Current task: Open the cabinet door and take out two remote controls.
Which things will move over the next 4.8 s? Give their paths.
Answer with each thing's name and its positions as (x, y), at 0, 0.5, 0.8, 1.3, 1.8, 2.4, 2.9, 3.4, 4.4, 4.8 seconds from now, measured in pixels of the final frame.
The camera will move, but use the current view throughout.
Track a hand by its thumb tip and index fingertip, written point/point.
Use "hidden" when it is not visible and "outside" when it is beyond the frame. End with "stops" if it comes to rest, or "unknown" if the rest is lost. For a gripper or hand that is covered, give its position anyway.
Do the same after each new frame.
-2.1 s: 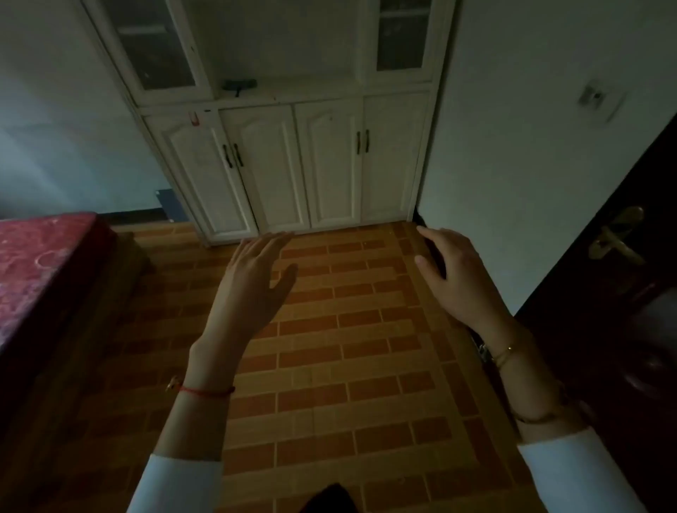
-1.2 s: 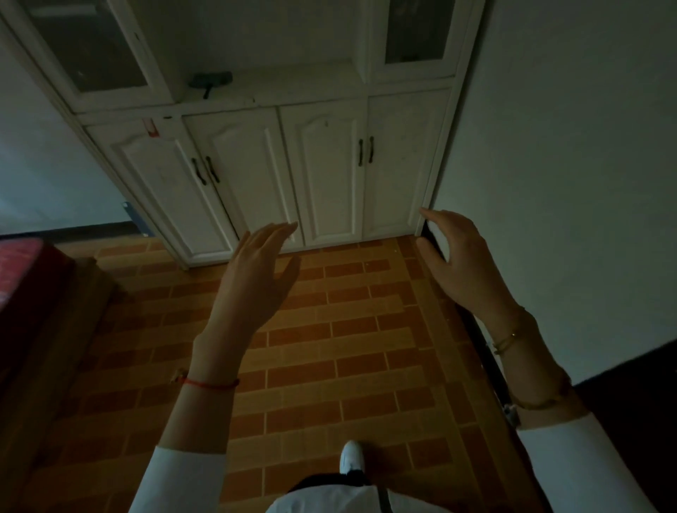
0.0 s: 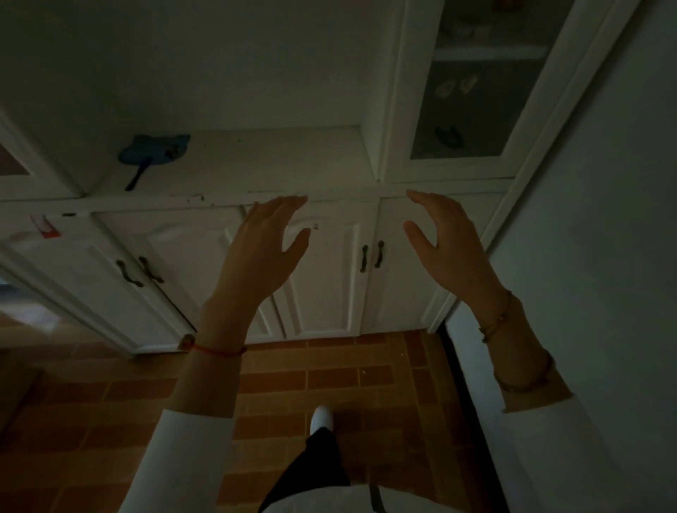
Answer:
white glass-paned cabinet door: (487, 69) (487, 69) (487, 69) (487, 69) outside outside outside outside outside outside
left hand: (306, 229)/(303, 194) (315, 105)/(316, 79) (339, 13)/outside outside outside outside outside outside outside outside
right hand: (409, 223)/(411, 193) (388, 100)/(394, 77) outside outside outside outside outside outside outside outside

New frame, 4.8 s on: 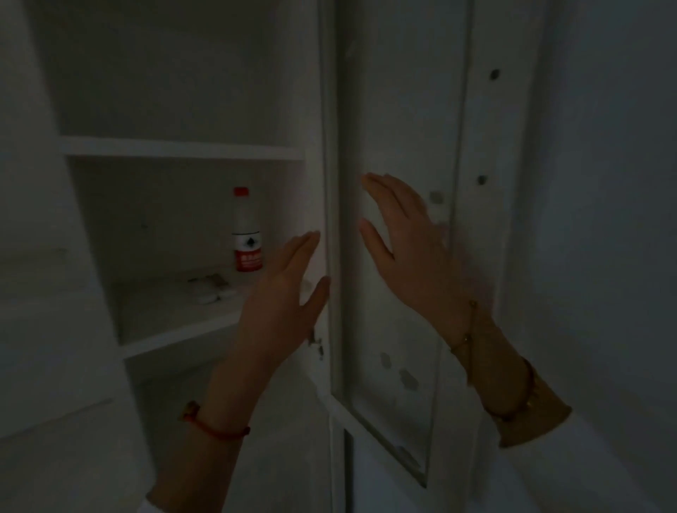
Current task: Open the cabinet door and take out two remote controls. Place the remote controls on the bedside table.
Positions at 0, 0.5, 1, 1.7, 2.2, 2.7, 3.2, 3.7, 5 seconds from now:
white remote with display: (202, 290) (202, 290) (198, 288) (195, 288) (181, 345) outside outside hidden hidden
white remote with many buttons: (220, 285) (220, 285) (217, 282) (220, 277) (218, 333) (162, 507) outside hidden hidden
left hand: (327, 276)/(316, 231) (196, 293)/(181, 276) (200, 280)/(181, 289) (206, 290)/(194, 293) (199, 363)/(183, 354) outside outside unknown
right hand: (365, 216)/(370, 179) (240, 258)/(242, 250) (220, 279)/(232, 291) (214, 279)/(220, 285) (218, 345)/(217, 340) outside outside unknown

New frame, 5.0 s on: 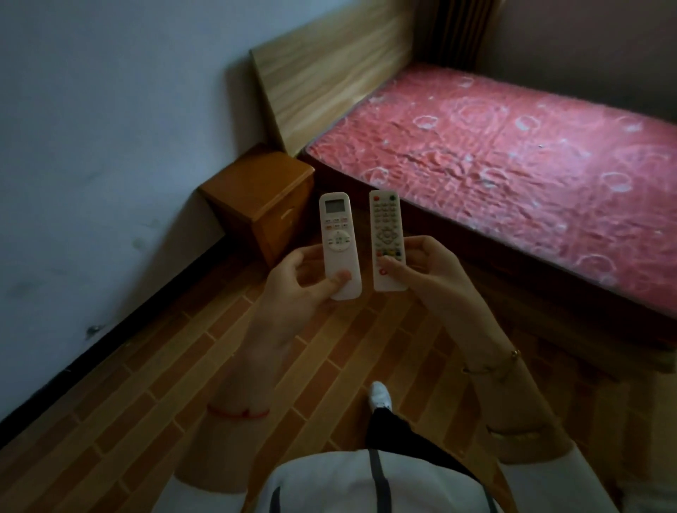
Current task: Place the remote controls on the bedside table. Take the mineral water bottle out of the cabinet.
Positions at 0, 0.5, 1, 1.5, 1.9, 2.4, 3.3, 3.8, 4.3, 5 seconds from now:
white remote with display: (340, 244) (317, 129) (266, 74) (238, 64) (224, 87) (229, 151) (235, 179) stops
white remote with many buttons: (387, 240) (342, 116) (283, 63) (250, 56) (235, 83) (234, 147) (240, 176) stops
left hand: (347, 271)/(330, 244) (329, 138)/(309, 132) (277, 74)/(260, 82) (247, 62)/(231, 70) (233, 86)/(219, 94) (237, 153)/(227, 157) (244, 182)/(235, 184) (242, 181)/(231, 184) (211, 150)/(202, 151) (160, 69)/(138, 63)
right hand: (382, 258)/(393, 243) (342, 127)/(346, 126) (284, 71)/(287, 72) (251, 61)/(254, 62) (237, 86)/(238, 87) (237, 150)/(238, 149) (244, 179)/(245, 176) (246, 180)/(246, 178) (226, 136)/(223, 134) (168, 45)/(151, 39)

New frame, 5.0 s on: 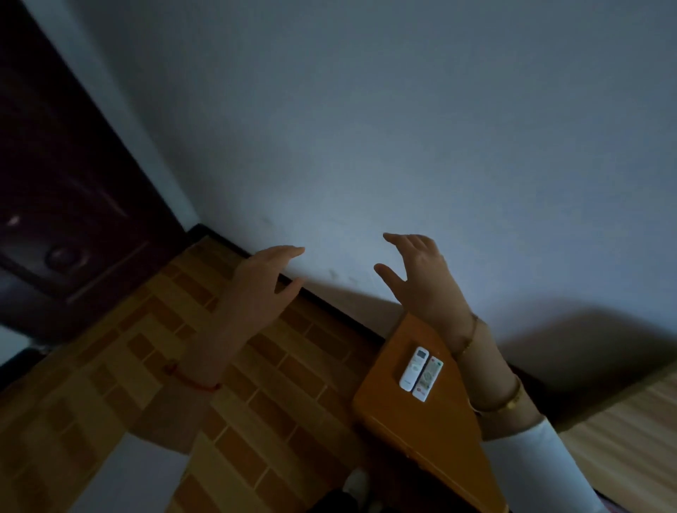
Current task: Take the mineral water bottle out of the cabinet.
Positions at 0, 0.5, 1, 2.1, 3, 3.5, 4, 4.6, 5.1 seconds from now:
left hand: (302, 278)/(302, 246) (128, 390)/(105, 355) outside outside unknown
right hand: (377, 264)/(388, 234) (238, 319)/(236, 278) outside outside outside outside unknown

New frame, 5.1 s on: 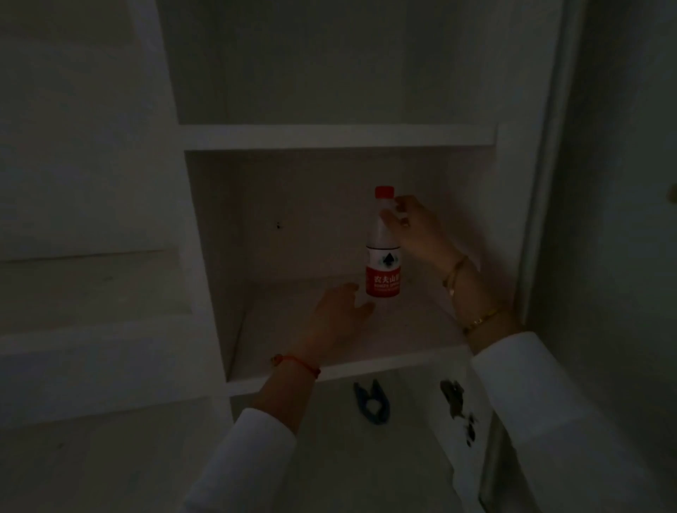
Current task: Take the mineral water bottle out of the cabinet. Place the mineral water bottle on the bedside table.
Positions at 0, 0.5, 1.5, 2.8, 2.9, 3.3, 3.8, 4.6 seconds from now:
water bottle with red cap: (384, 248) (383, 249) (311, 354) hidden hidden hidden hidden hidden
left hand: (374, 303)/(354, 284) (375, 306)/(359, 287) (290, 456)/(295, 437) unknown
right hand: (382, 211)/(394, 202) (377, 220)/(391, 206) (297, 324)/(313, 283) unknown

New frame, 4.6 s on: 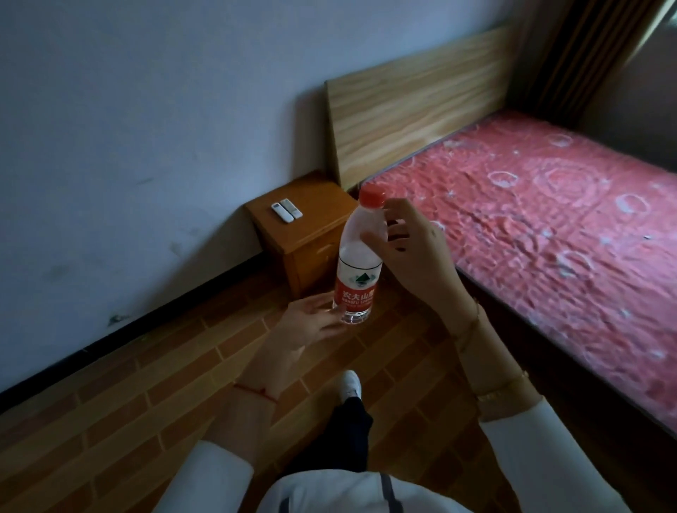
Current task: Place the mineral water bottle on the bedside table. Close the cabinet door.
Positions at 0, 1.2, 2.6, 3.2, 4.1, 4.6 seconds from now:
water bottle with red cap: (361, 257) (315, 123) (302, 189) stops
left hand: (345, 314)/(344, 299) (322, 129)/(317, 142) (305, 200)/(307, 196) (281, 145)/(272, 141) (274, 102)/(261, 93) (281, 128)/(261, 123)
right hand: (364, 232)/(376, 205) (315, 91)/(315, 84) (303, 174)/(300, 164) (307, 127)/(304, 121) (306, 78)/(299, 69) (294, 93)/(277, 85)

